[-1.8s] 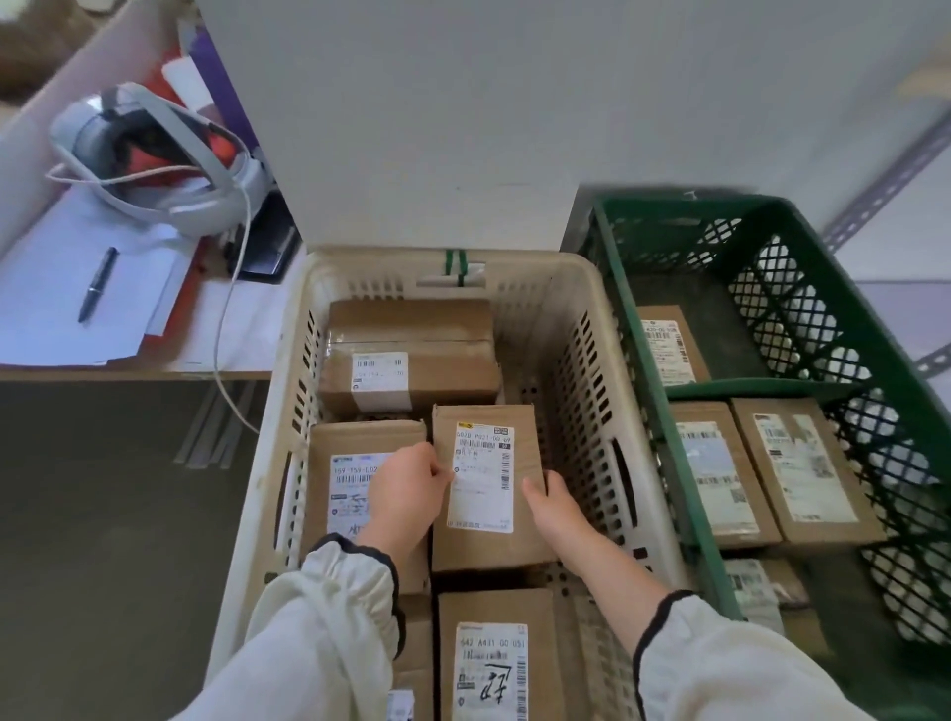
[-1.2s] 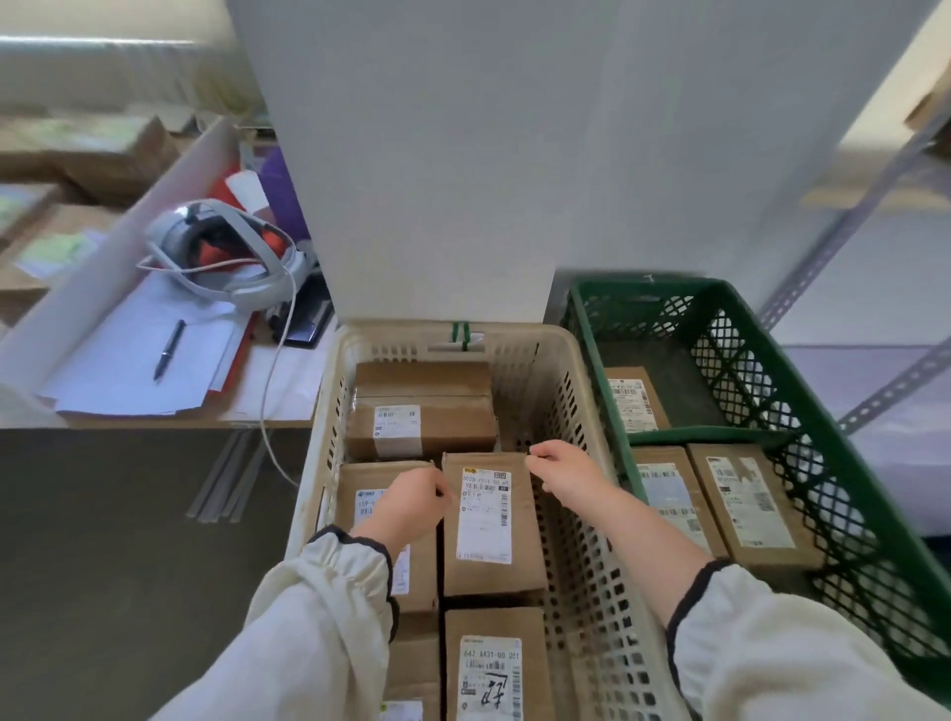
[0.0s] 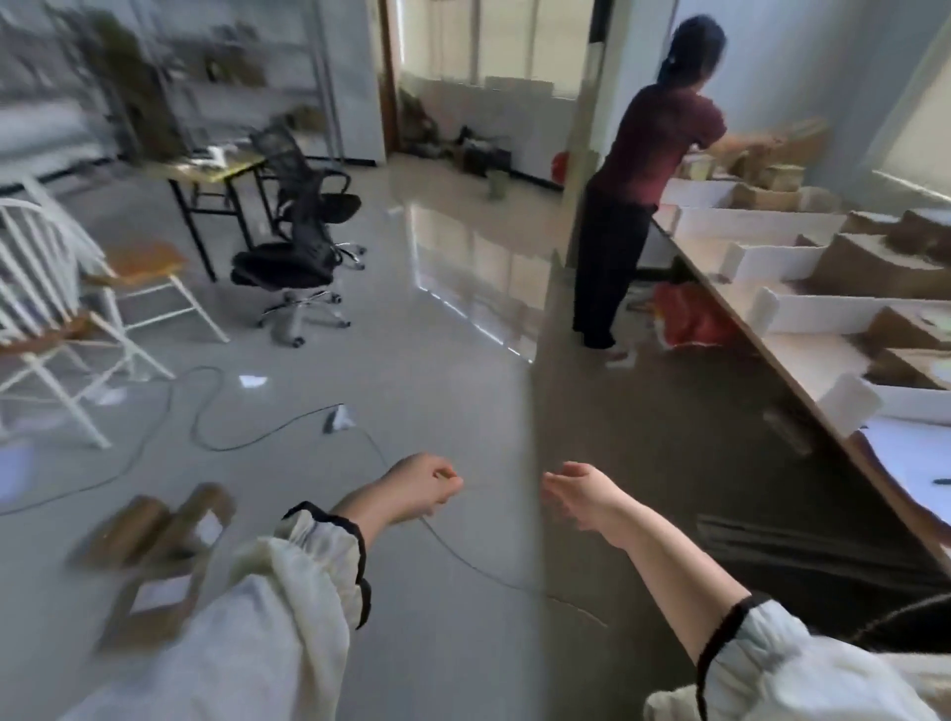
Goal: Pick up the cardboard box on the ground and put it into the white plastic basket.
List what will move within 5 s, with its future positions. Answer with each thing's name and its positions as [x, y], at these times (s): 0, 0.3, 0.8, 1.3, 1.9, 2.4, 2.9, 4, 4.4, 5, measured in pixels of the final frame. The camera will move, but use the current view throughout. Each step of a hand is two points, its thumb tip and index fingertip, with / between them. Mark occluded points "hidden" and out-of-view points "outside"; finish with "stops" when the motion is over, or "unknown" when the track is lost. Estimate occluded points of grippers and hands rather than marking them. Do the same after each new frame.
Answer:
SIBIONICS cardboard box marked A34: [156, 601] [156, 601] [156, 601] [156, 601] [163, 601] [148, 603] [149, 603] [28, 426] [197, 397] outside
left hand: [457, 483]/[455, 490] [93, 569]/[85, 583] outside [48, 589]/[54, 587] [134, 614]/[121, 631] [105, 606]/[98, 623] [109, 615]/[108, 637] outside [167, 341]/[159, 374] outside
right hand: [546, 481]/[545, 491] [219, 534]/[214, 540] [47, 547]/[55, 555] [148, 546]/[149, 552] [191, 564]/[197, 562] [179, 591]/[187, 586] [177, 578]/[175, 579] [91, 411]/[68, 413] [244, 417]/[254, 421] unknown

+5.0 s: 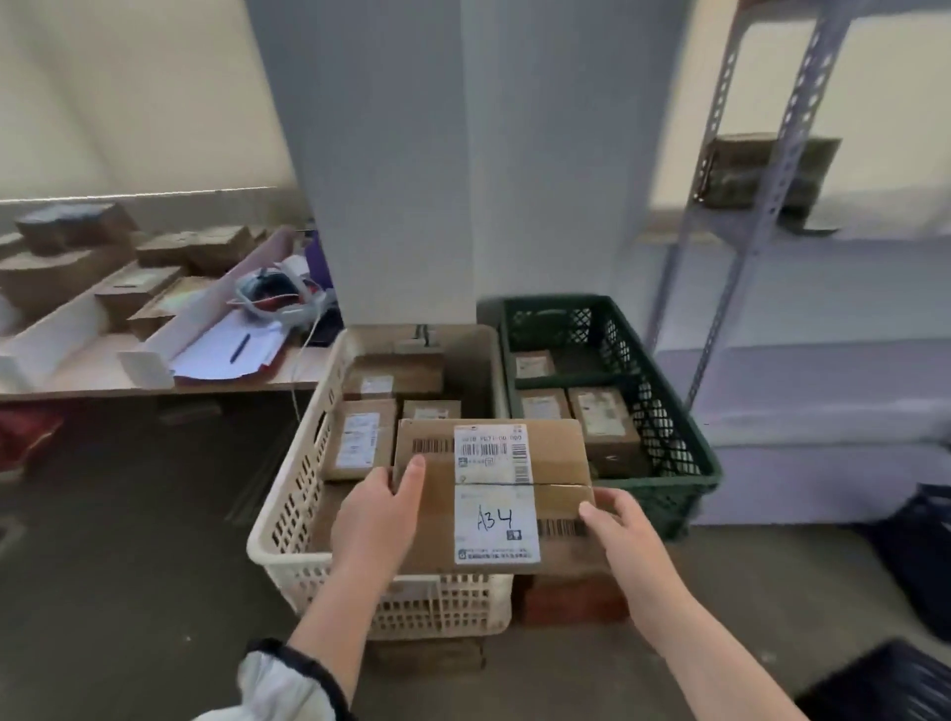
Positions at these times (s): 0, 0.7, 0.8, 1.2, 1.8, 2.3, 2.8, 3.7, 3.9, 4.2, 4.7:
SIBIONICS cardboard box marked A34: [495, 495] [431, 419] [404, 436] [369, 480] [376, 506] [362, 519] [360, 519] [351, 511] stops
left hand: [411, 450]/[404, 476] [388, 398]/[385, 418] [361, 417]/[356, 441] [326, 466]/[323, 489] [329, 488]/[325, 510] [311, 514]/[304, 527] [308, 522]/[298, 531] [292, 520]/[288, 535] [305, 499]/[304, 514] [317, 475]/[318, 484] [284, 468]/[281, 479]
right hand: [580, 500]/[577, 490] [483, 423]/[488, 421] [451, 439]/[461, 440] [419, 479]/[429, 476] [424, 509]/[434, 507] [412, 526]/[414, 520] [402, 524]/[406, 517] [389, 522]/[396, 518] [397, 509]/[409, 507] [405, 467]/[419, 468] [327, 444]/[337, 442]

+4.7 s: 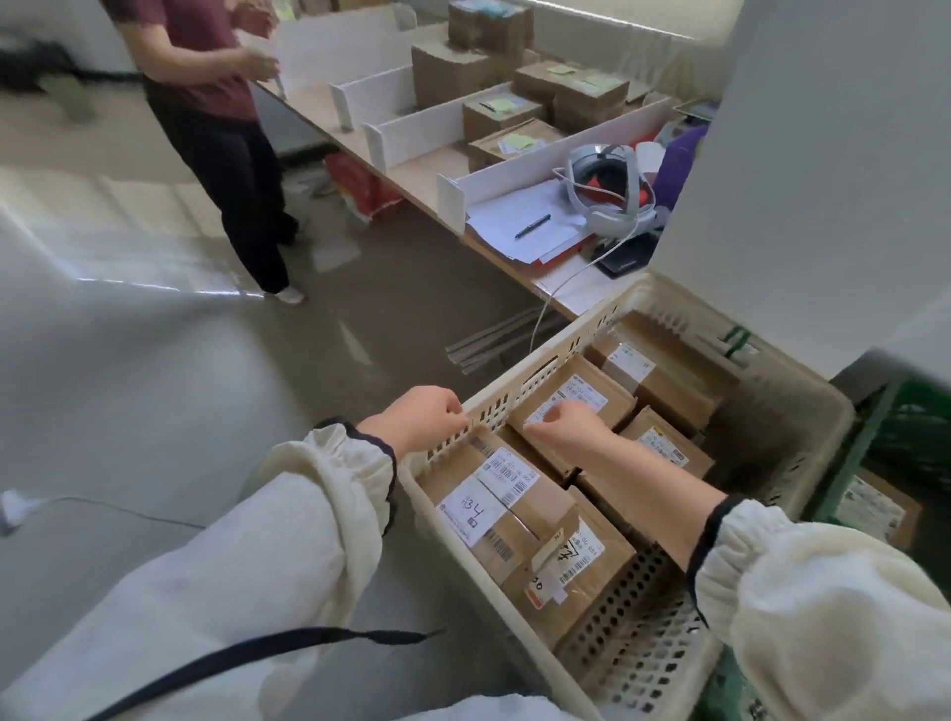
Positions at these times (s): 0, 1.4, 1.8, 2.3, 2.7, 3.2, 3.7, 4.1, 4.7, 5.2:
left hand: [468, 414]/[461, 416] outside outside outside outside outside outside outside outside outside
right hand: [520, 426]/[532, 433] outside outside outside outside outside outside outside outside outside

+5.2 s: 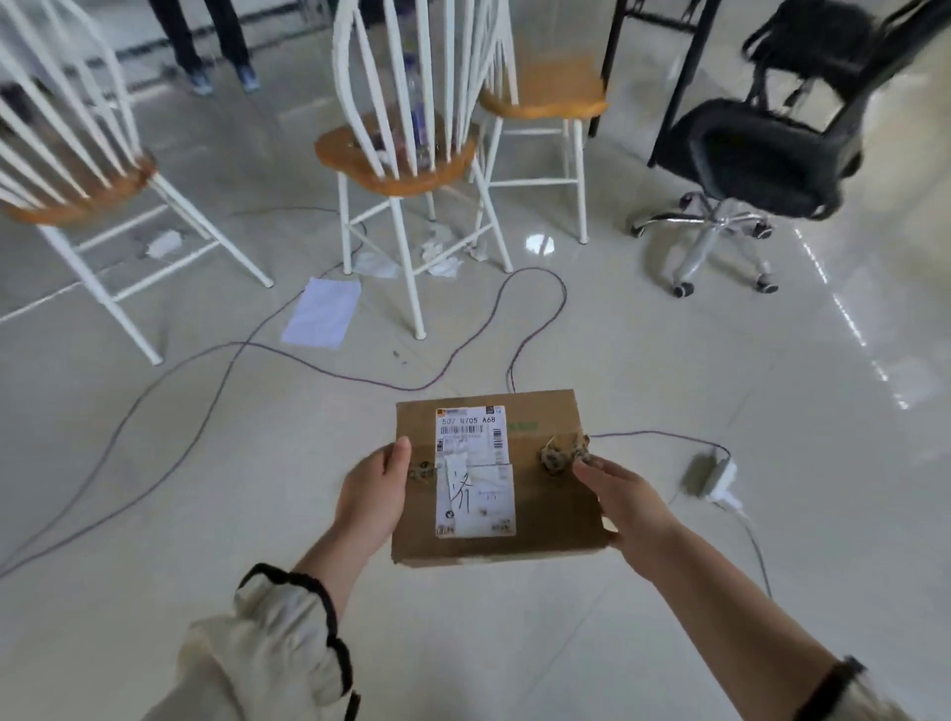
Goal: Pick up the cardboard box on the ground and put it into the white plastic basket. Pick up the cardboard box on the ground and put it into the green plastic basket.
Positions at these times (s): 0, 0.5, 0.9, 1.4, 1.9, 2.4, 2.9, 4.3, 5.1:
cardboard box with green logo: [496, 477] [755, 243] hidden hidden hidden hidden hidden hidden hidden
left hand: [401, 435]/[416, 468] outside/[338, 150] unknown

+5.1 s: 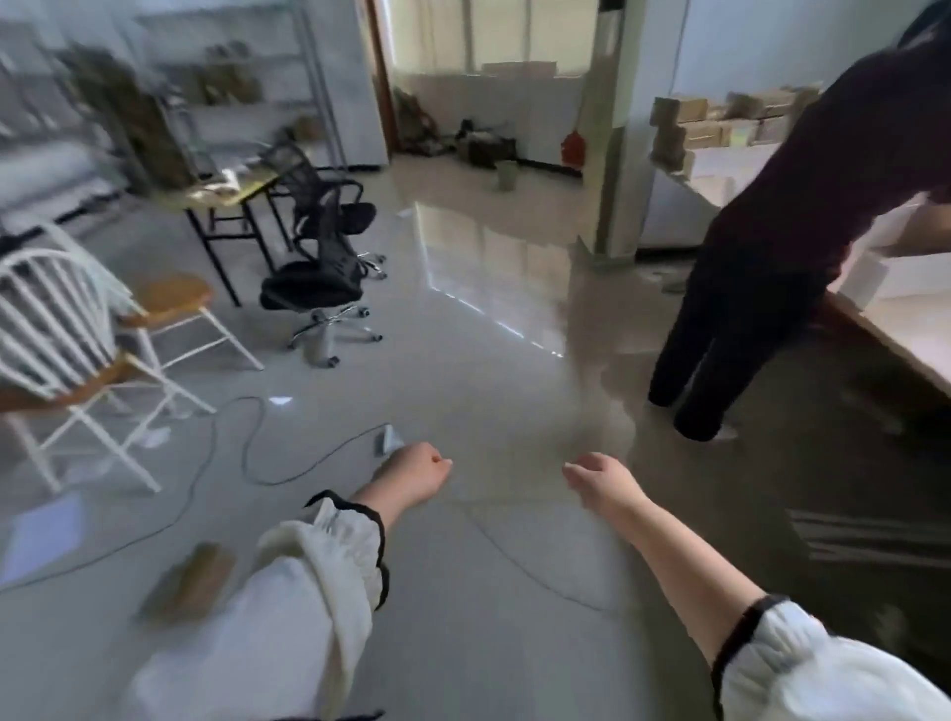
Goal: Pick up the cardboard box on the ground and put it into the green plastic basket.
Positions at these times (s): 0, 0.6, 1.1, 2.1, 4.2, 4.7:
small taped cardboard box marked 7786: [196, 580] [196, 580] [196, 580] [192, 574] [110, 496] hidden
left hand: [448, 459]/[435, 483] [62, 577]/[64, 597] [35, 597]/[54, 602] [153, 594]/[162, 596] [71, 519]/[80, 511] unknown
right hand: [562, 470]/[570, 491] [202, 469]/[205, 475] [151, 464]/[155, 471] [198, 540]/[203, 547] [113, 468]/[117, 479] unknown

